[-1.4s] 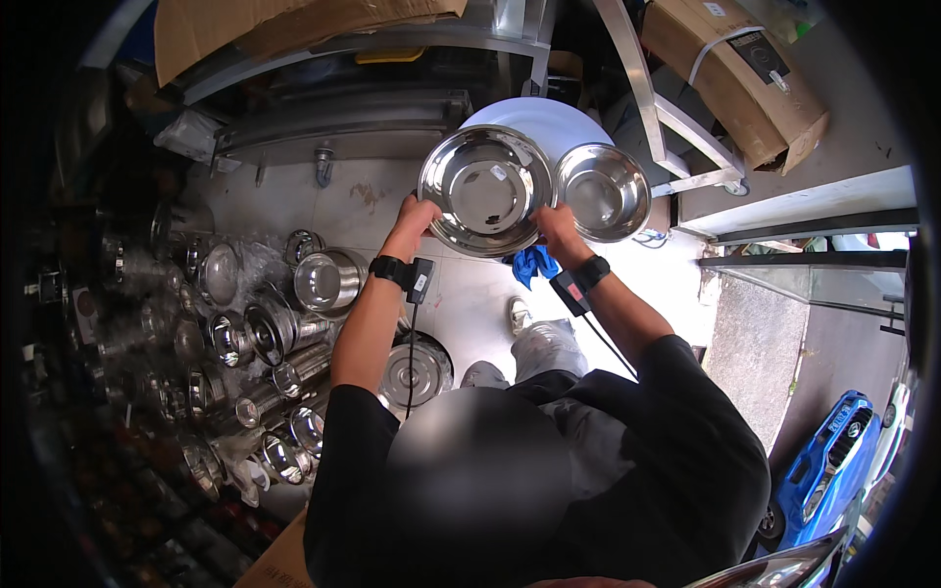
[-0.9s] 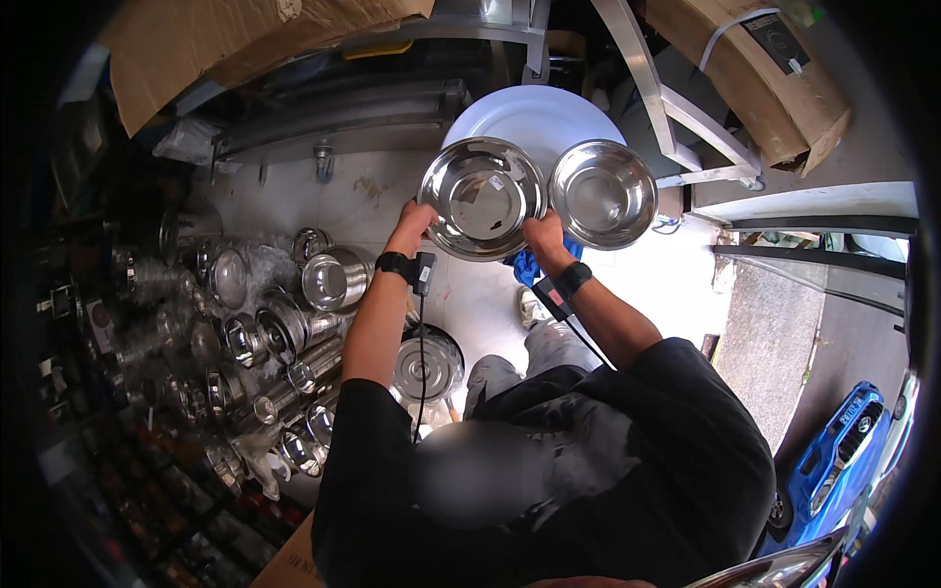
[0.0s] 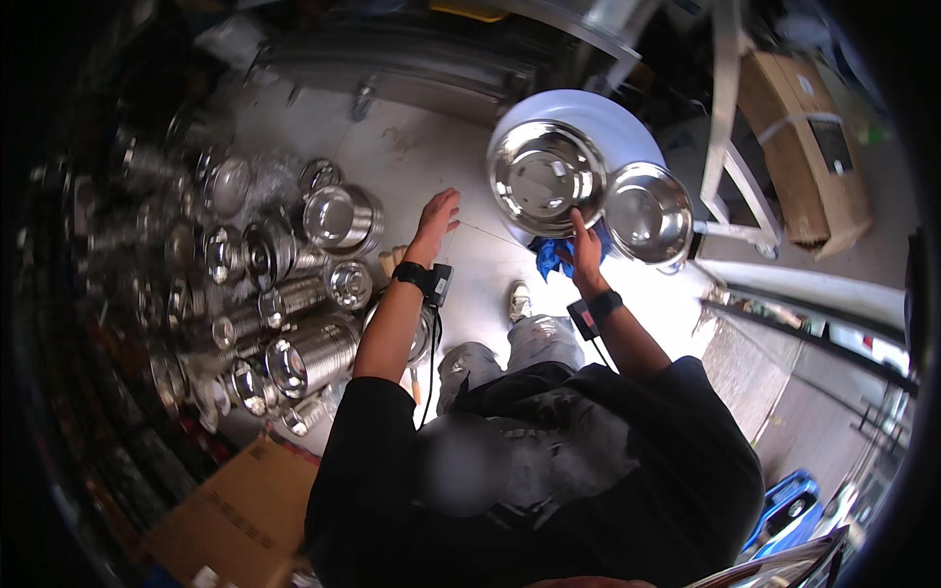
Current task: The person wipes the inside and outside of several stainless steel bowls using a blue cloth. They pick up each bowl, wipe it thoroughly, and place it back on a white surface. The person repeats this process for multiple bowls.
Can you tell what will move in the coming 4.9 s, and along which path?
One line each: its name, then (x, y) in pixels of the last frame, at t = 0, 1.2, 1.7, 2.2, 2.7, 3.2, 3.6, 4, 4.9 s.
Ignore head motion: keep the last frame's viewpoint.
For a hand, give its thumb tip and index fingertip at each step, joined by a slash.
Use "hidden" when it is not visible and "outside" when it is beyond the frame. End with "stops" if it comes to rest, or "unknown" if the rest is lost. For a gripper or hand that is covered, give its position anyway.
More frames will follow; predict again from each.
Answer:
stainless steel bowl: (348, 284) (348, 284) (348, 284) (353, 284) (350, 281) (334, 293) (374, 334) (471, 291) (560, 177)
left hand: (455, 195)/(455, 190) (359, 324)/(364, 321) (365, 298)/(369, 309) (384, 300)/(382, 304) (379, 299)/(378, 302) (354, 315)/(353, 314) (384, 364)/(385, 354) (430, 298)/(423, 276) (504, 185)/(486, 181)
right hand: (576, 214)/(570, 222) (383, 279)/(385, 279) (383, 268)/(388, 264) (380, 268)/(382, 264) (373, 266)/(375, 262) (373, 272)/(378, 266) (435, 315)/(443, 307) (552, 292)/(563, 273) (604, 200)/(606, 200)

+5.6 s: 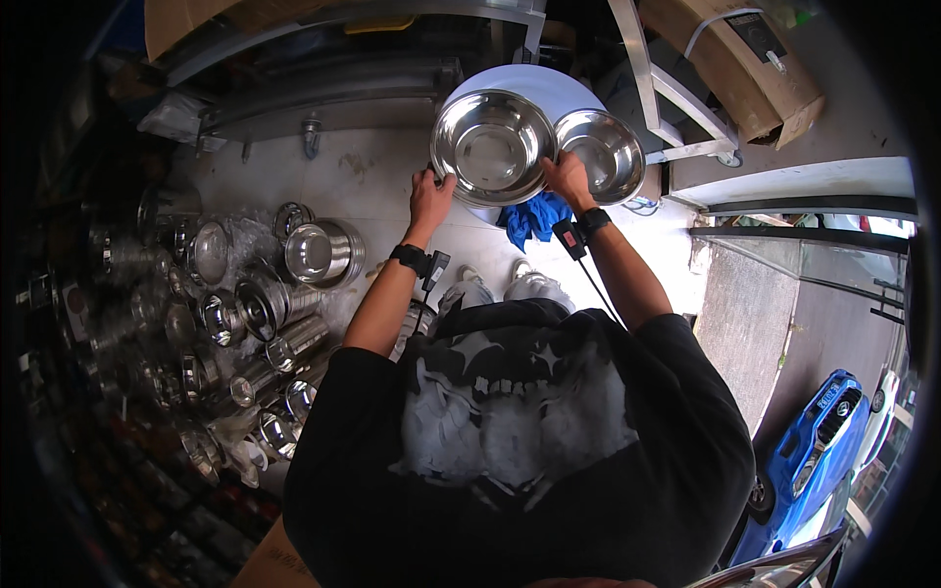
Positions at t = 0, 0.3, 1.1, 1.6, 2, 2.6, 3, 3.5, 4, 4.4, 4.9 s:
blue cloth: (532, 218) (532, 218) (532, 223) (531, 227) (529, 238) (533, 265) (530, 296) (521, 309) (543, 287) (528, 218) (534, 202)
left hand: (452, 177)/(439, 171) (455, 176)/(434, 164) (465, 205)/(436, 201) (469, 197)/(447, 195) (500, 255)/(498, 230) (506, 274)/(498, 267) (494, 311)/(485, 298) (520, 298)/(522, 293) (520, 260)/(521, 262) (438, 158)/(422, 160) (460, 162)/(443, 159)
right hand: (543, 158)/(547, 164) (563, 183)/(556, 193) (530, 229)/(529, 213) (550, 233)/(559, 229) (553, 261)/(553, 243) (562, 258)/(568, 248) (563, 269)/(574, 257) (533, 308)/(539, 289) (562, 275)/(562, 250) (546, 164)/(557, 178) (535, 153)/(554, 149)

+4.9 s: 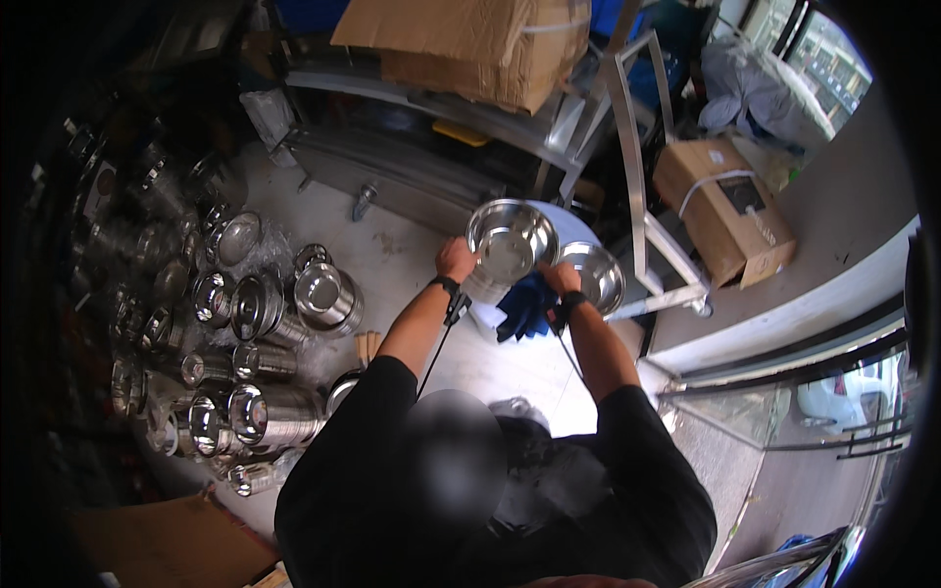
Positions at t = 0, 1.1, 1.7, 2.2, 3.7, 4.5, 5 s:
stainless steel bowl: (510, 243) (505, 294) (470, 369) (498, 397) (487, 392) (487, 376) (503, 370)
blue cloth: (525, 307) (525, 363) (541, 402) (495, 386) (531, 395) (486, 405) (490, 358)
left hand: (480, 252)/(469, 247) (473, 306)/(456, 284) (446, 377)/(440, 344) (484, 400)/(459, 368) (472, 383)/(463, 352) (476, 374)/(464, 338) (480, 366)/(466, 339)
right hand: (539, 266)/(554, 270) (557, 323)/(562, 337) (547, 391)/(557, 394) (501, 410)/(503, 382) (515, 410)/(514, 409) (495, 402)/(478, 382) (488, 383)/(479, 356)

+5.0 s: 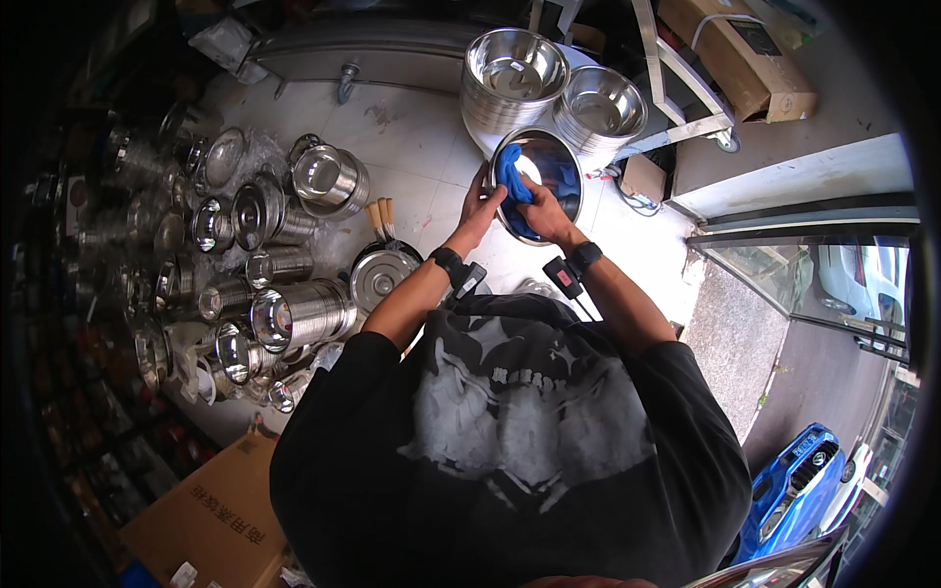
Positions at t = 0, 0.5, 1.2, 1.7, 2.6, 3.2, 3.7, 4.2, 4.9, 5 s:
stainless steel bowl: (534, 184) (520, 177) (512, 161) (506, 177) (505, 186) (490, 162) (505, 144) (503, 148) (530, 169) (534, 169)
blue cloth: (516, 179) (535, 200) (560, 212) (570, 204) (552, 161) (558, 176) (529, 137) (567, 167) (598, 199) (612, 203)
left hand: (507, 186)/(485, 165) (482, 179)/(464, 156) (485, 189)/(455, 166) (476, 212)/(471, 204) (491, 177)/(485, 193) (454, 152)/(469, 166) (473, 139)/(493, 137) (437, 146)/(464, 144) (506, 144)/(517, 166) (535, 166)/(533, 174)
right hand: (518, 207)/(503, 180) (543, 224)/(522, 219) (558, 189)/(563, 181) (572, 171)/(569, 169) (545, 152)/(549, 145) (565, 155)/(562, 150) (517, 183)/(507, 160) (557, 185)/(578, 161) (608, 184)/(631, 166) (631, 190)/(645, 163)

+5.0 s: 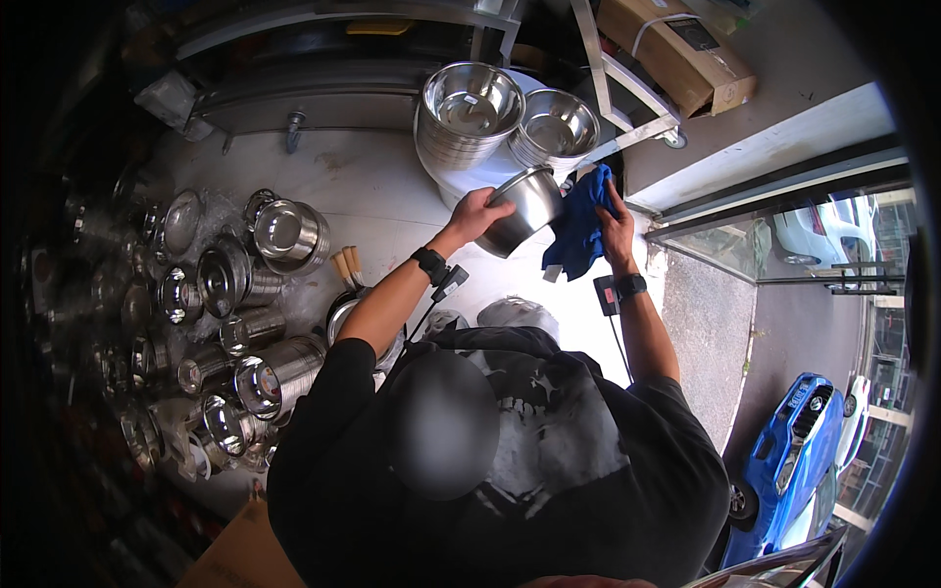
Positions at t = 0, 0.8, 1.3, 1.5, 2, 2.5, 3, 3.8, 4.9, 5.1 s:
stainless steel bowl: (519, 210) (589, 120) (568, 117) stops
stainless steel bowl with sticker: (472, 101) (472, 101) (472, 101) (472, 101) (472, 101) (470, 106) (474, 111) (513, 132) (536, 195) (529, 214)
blue cloth: (581, 223) (630, 145) (611, 133) (611, 135) (608, 142) (585, 132) (543, 149) (583, 186) (535, 248) (515, 250)
left hand: (507, 201)/(505, 209) (586, 164)/(584, 163) (563, 162)/(566, 160) (567, 167)/(564, 164) (574, 168)/(567, 161) (438, 112)/(426, 109) (434, 114)/(425, 110) (465, 124)/(476, 127) (508, 198)/(496, 182) (500, 202)/(487, 181)
right hand: (597, 208)/(606, 181) (627, 130)/(629, 114) (604, 123)/(602, 108) (602, 126)/(601, 111) (605, 133)/(603, 113) (565, 101)/(566, 102) (520, 105)/(533, 108) (574, 127)/(578, 136) (519, 236)/(500, 208) (525, 258)/(500, 244)

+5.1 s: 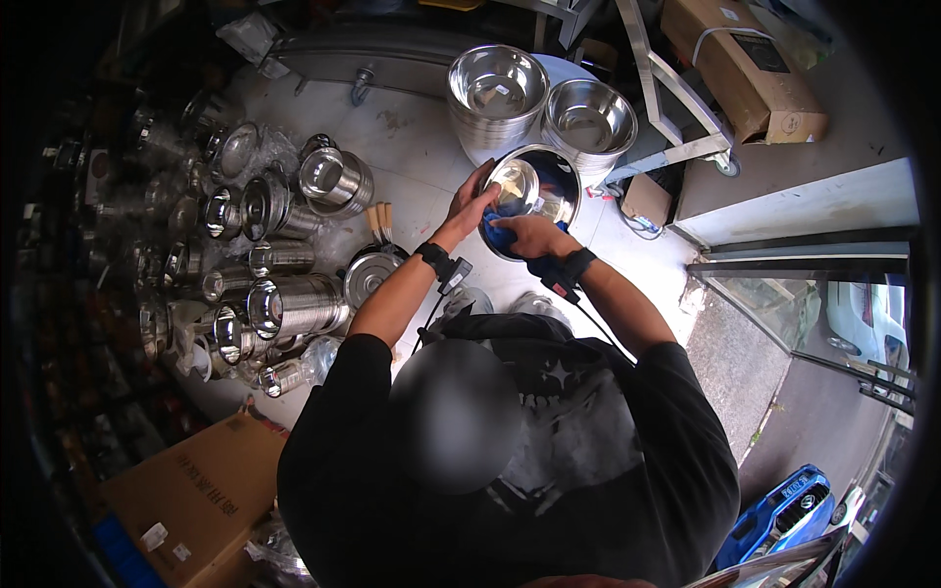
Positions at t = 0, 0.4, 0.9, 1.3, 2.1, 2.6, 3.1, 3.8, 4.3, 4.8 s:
stainless steel bowl with sticker: (529, 201) (514, 202) (511, 193) (485, 175) (535, 169) (515, 186) (507, 141) (509, 143) (527, 161) (549, 145)
blue cloth: (507, 235) (570, 199) (573, 202) (543, 233) (561, 234) (567, 231) (549, 177) (553, 144) (581, 175) (539, 209)
left hand: (495, 183)/(491, 160) (479, 181)/(478, 165) (477, 184)/(471, 158) (449, 174)/(440, 157) (464, 210)/(454, 154) (457, 212)/(459, 206) (498, 178)/(487, 168) (510, 173)/(500, 165) (506, 195)/(497, 185) (520, 183)/(515, 171)
right hand: (514, 245)/(494, 225) (544, 210)/(526, 193) (541, 219)/(533, 212) (553, 237)/(532, 224) (578, 189)/(584, 168) (578, 167)/(575, 159) (554, 161)/(578, 138) (522, 169)/(559, 134) (598, 143)/(583, 134) (586, 161)/(549, 158)

